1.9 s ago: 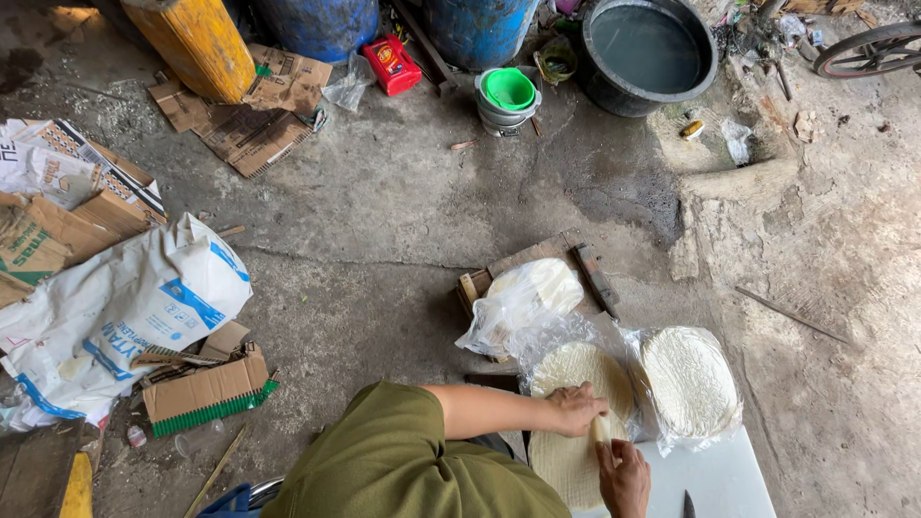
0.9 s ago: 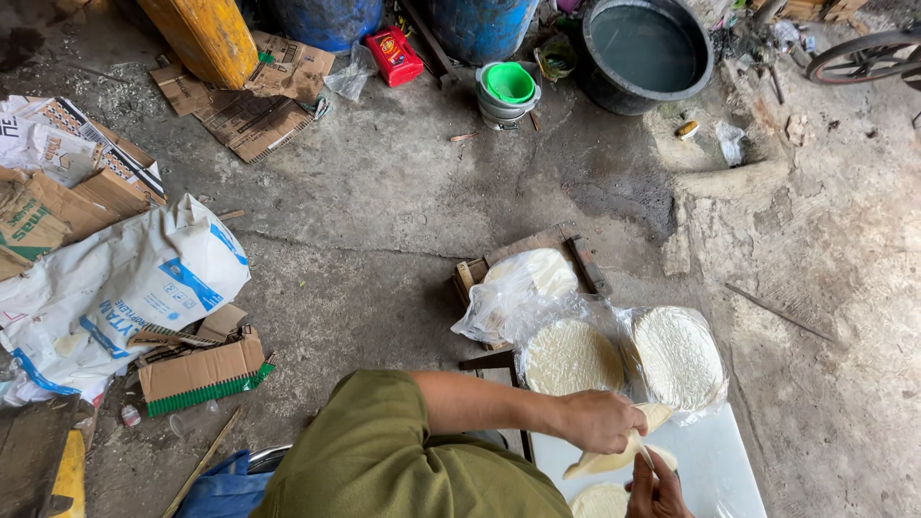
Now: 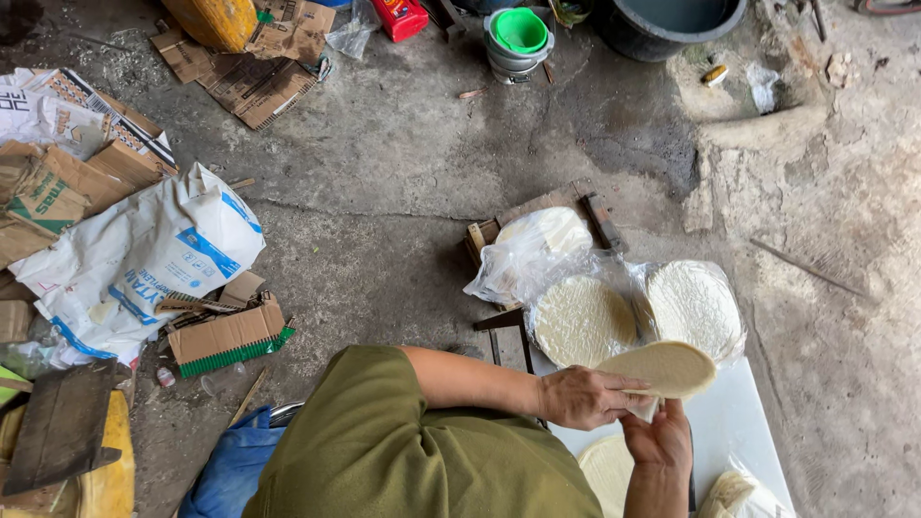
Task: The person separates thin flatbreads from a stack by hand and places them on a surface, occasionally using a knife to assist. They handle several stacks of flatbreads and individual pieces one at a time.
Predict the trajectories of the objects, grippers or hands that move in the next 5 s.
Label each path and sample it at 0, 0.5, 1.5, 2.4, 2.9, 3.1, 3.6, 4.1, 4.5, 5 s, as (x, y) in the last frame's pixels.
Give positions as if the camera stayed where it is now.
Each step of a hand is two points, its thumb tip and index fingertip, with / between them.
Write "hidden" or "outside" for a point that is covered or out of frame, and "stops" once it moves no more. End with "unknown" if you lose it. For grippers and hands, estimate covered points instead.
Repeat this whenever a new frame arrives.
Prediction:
small stack of round flatbreads: (656, 370) (599, 365) (609, 364) (575, 374) (573, 371) (572, 371) (572, 371) (573, 374) stops
thin translucent flatbread sheet: (642, 403) (629, 371) (585, 433) (558, 506) outside (558, 494) (554, 497) (552, 497) (549, 502) (559, 507)
left hand: (621, 419)/(650, 401) (606, 347)/(612, 350) (595, 342)/(600, 352) (575, 347)/(570, 354) (572, 344)/(569, 350) (571, 344)/(568, 351) (570, 344)/(565, 350) (572, 347)/(568, 352) (572, 349)/(566, 354) (573, 353)/(567, 360)
right hand: (675, 387)/(655, 371) (614, 379)/(620, 380) (655, 448)/(645, 441) outside outside/(700, 511) (644, 510)/(650, 508) (626, 512)/(637, 512) (602, 515)/outside (597, 517)/outside (572, 471)/(576, 474)

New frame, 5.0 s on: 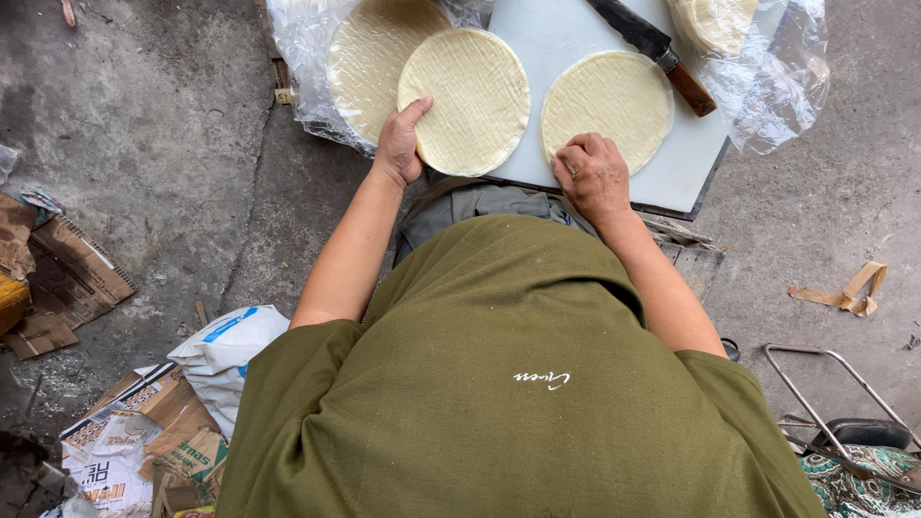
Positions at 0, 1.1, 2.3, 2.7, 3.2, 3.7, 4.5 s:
small stack of round flatbreads: (463, 102) (467, 103) (483, 101) (490, 100) (493, 95) (536, 131) (437, 121)
wide flatbread stack on open clear plastic: (390, 66) (390, 66) (390, 66) (390, 66) (390, 66) (430, 82) (438, 84)
left hand: (426, 101)/(438, 93) (430, 101)/(440, 96) (431, 127)/(463, 120) (446, 133)/(473, 122) (443, 129)/(418, 86) (414, 92)/(352, 62) (444, 148)/(415, 93)
right hand: (556, 163)/(562, 160) (566, 154)/(568, 156) (452, 156)/(461, 142) (458, 133)/(470, 131) (480, 105)/(495, 104) (571, 123)/(578, 117) (435, 125)/(434, 121)

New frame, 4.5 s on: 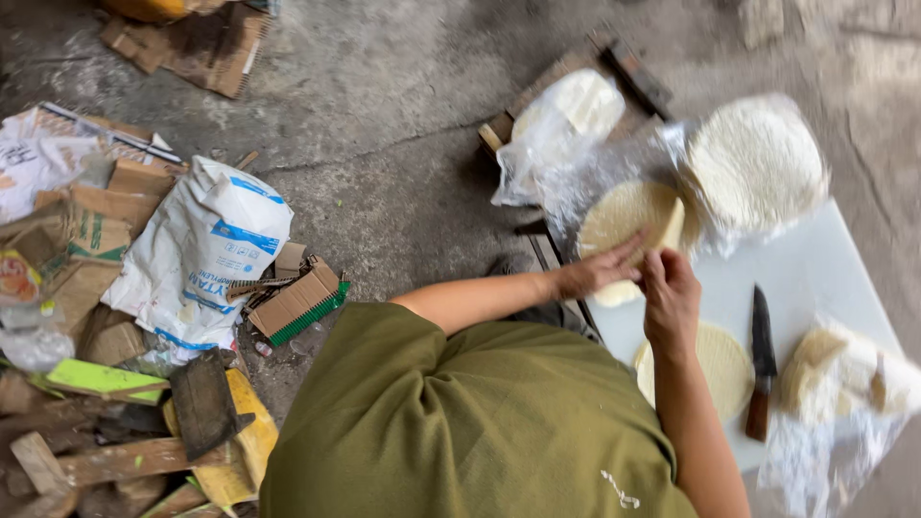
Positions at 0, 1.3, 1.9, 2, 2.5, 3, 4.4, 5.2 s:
left hand: (639, 268)/(649, 225) (616, 252)/(630, 227) (624, 267)/(638, 228) (624, 267)/(638, 228) (617, 278)/(645, 242) (619, 279)/(641, 243) (620, 265)/(639, 247) (619, 267)/(638, 249)

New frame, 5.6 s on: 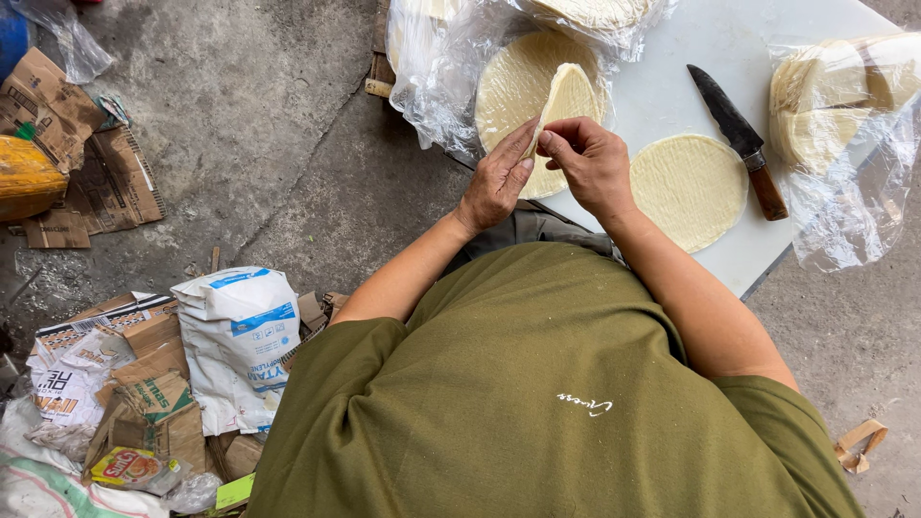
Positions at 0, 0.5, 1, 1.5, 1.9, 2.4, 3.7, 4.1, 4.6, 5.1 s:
small stack of round flatbreads: (564, 118) (563, 118) (565, 118) (564, 119) (564, 122) (556, 132) (598, 139) (597, 135) (596, 142) (597, 149)
thin translucent flatbread sheet: hidden hidden hidden hidden hidden (563, 132) (619, 139) (617, 137) (640, 144) (647, 150)
left hand: (529, 160)/(538, 121) (528, 160)/(535, 120) (528, 161)/(537, 122) (527, 161)/(535, 121) (535, 157)/(537, 131) (522, 126)/(515, 132) (591, 154)/(586, 138) (573, 126)/(589, 133) (553, 130)/(568, 124) (545, 119)/(564, 104)
right hand: (546, 134)/(545, 132) (549, 132)/(542, 133) (548, 131)/(543, 133) (547, 134)/(541, 134) (541, 137)/(543, 138) (549, 142)/(552, 150) (602, 124)/(612, 113) (608, 133)/(615, 138) (645, 141)/(641, 117) (668, 152)/(654, 141)

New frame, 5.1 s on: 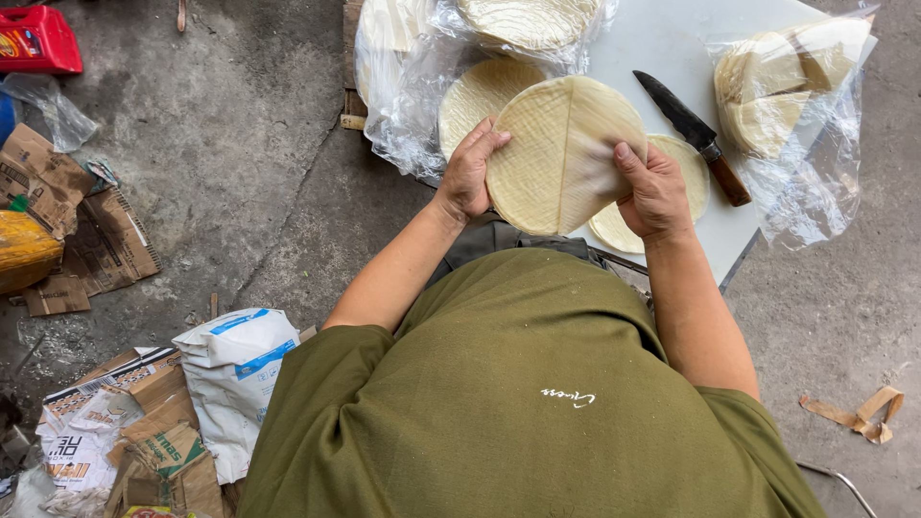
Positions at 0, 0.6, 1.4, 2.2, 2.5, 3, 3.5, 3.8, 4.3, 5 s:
small stack of round flatbreads: (558, 155) (547, 160) (552, 154) (534, 143) (534, 145) (537, 145) (540, 142) (553, 135) (561, 134) (545, 147)
thin translucent flatbread sheet: (600, 150) (615, 167) (657, 198) (665, 191) (665, 188) (655, 191) (652, 201) stops
left hand: (504, 135)/(521, 118) (502, 133)/(516, 121) (502, 128)/(514, 119) (492, 121)/(499, 113) (491, 123)/(498, 114) (495, 121)/(501, 113) (493, 114)/(501, 111) (500, 133)/(515, 131) (528, 164)/(526, 133) (530, 160)/(527, 135)
right hand: (625, 149)/(611, 140) (657, 179)/(644, 169) (710, 219)/(701, 203) (631, 222)/(634, 201) (622, 213)/(629, 193) (606, 223)/(617, 197) (546, 214)/(560, 182) (527, 195)/(535, 170) (539, 178)/(536, 171) (560, 146)/(567, 139)

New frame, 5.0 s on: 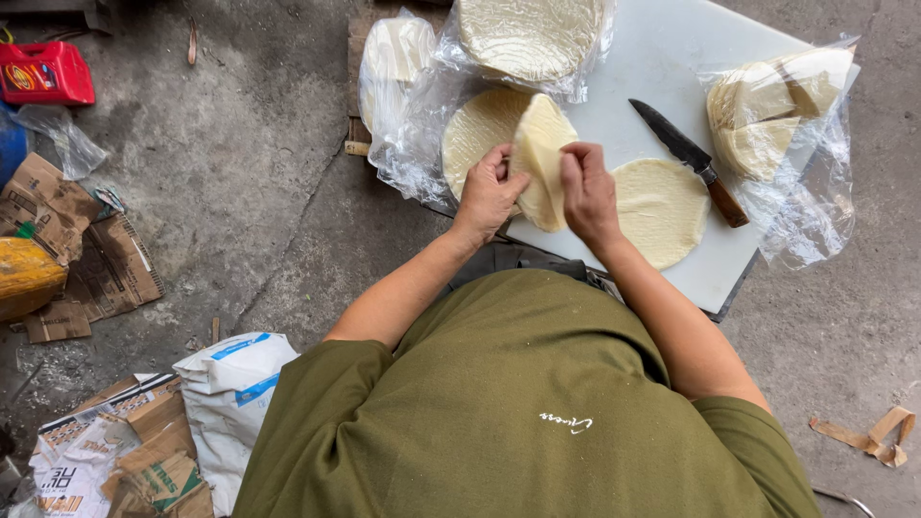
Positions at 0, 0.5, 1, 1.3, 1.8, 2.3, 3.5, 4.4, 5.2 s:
small stack of round flatbreads: (544, 161) (549, 164) (544, 180) (551, 186) (541, 177) (497, 143) (490, 142) (542, 150) (547, 151)
thin translucent flatbread sheet: (554, 158) (584, 152) (564, 173) (617, 179) (653, 185) (755, 235) (673, 198) stops
left hand: (530, 174)/(527, 150) (519, 180)/(521, 169) (550, 182)/(558, 158) (533, 169)/(549, 161) (503, 139)/(518, 138) (454, 109)/(471, 104) (454, 116)/(467, 108) (518, 151)/(529, 144) (526, 162)/(529, 162)
right hand: (559, 160)/(565, 153) (596, 147)/(592, 149) (554, 185)/(563, 161) (625, 167)/(626, 164) (688, 176)/(688, 164) (801, 216)/(796, 221) (623, 230)/(623, 212) (548, 188)/(554, 160) (545, 177)/(548, 170)

